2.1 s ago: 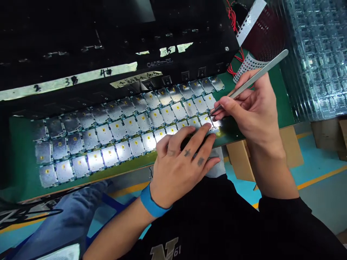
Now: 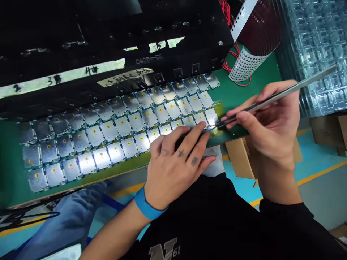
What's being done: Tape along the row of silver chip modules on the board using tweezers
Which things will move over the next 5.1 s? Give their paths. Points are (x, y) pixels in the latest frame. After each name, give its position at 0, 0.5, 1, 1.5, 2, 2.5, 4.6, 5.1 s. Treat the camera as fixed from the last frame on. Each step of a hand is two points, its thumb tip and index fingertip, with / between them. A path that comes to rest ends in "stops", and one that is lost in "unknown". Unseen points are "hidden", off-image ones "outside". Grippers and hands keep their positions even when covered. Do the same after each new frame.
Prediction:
long metal tweezers: (274, 97) (267, 105) (267, 99) (254, 75) (253, 74) (252, 77) (246, 100) (246, 100)
left hand: (213, 154)/(207, 133) (210, 157)/(210, 143) (210, 158)/(211, 143) (221, 156)/(217, 130) (222, 156)/(219, 131) (220, 155)/(221, 131) (233, 142)/(224, 119) (234, 144)/(224, 120)
right hand: (234, 116)/(259, 103) (224, 128)/(246, 112) (229, 116)/(256, 101) (222, 91)/(241, 80) (222, 91)/(238, 80) (222, 93)/(237, 82) (243, 28)/(240, 30) (241, 30)/(240, 35)

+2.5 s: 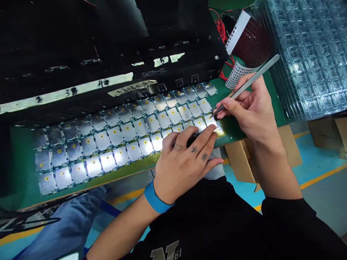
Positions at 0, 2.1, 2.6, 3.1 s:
long metal tweezers: (247, 85) (243, 103) stops
left hand: (219, 158)/(220, 134) (232, 145)/(223, 123) (233, 147)/(222, 124) (232, 148)/(221, 126)
right hand: (219, 100)/(234, 89) (239, 39)/(237, 40) (237, 41)/(236, 45) (239, 40)/(239, 42)

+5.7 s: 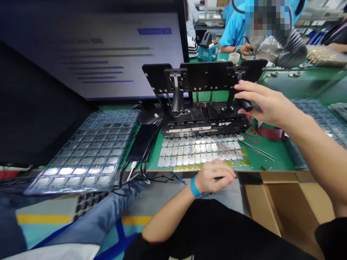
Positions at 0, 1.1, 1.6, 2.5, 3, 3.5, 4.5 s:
black clamp lever handle: (246, 103) (243, 54) stops
silver chip module: hidden hidden hidden hidden hidden (238, 155) (232, 123)
silver chip module: hidden hidden hidden hidden hidden (233, 155) (218, 123)
silver chip module: hidden hidden (223, 119) (139, 115) hidden hidden hidden
left hand: (234, 178)/(234, 181) (230, 114)/(225, 110) unknown
right hand: (241, 108)/(236, 98) (233, 112)/(232, 109) (225, 123)/(223, 123) (140, 116)/(138, 119) unknown

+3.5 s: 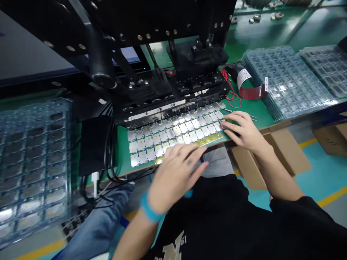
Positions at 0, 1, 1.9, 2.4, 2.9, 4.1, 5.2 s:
black clamp lever handle: hidden hidden hidden hidden outside (225, 40) (225, 40)
silver chip module: (223, 125) (210, 90) hidden hidden hidden hidden hidden
silver chip module: (217, 126) (194, 94) hidden hidden hidden hidden hidden
silver chip module: hidden hidden hidden hidden hidden (212, 128) (233, 134)
left hand: (212, 156)/(211, 141) (197, 99)/(196, 95) (194, 89)/(194, 90) (185, 97)/(198, 91) (140, 64)/(156, 66) (194, 160)/(195, 144) (200, 156)/(206, 140)
right hand: (226, 131)/(222, 126) (213, 93)/(206, 90) (205, 86)/(199, 88) unknown

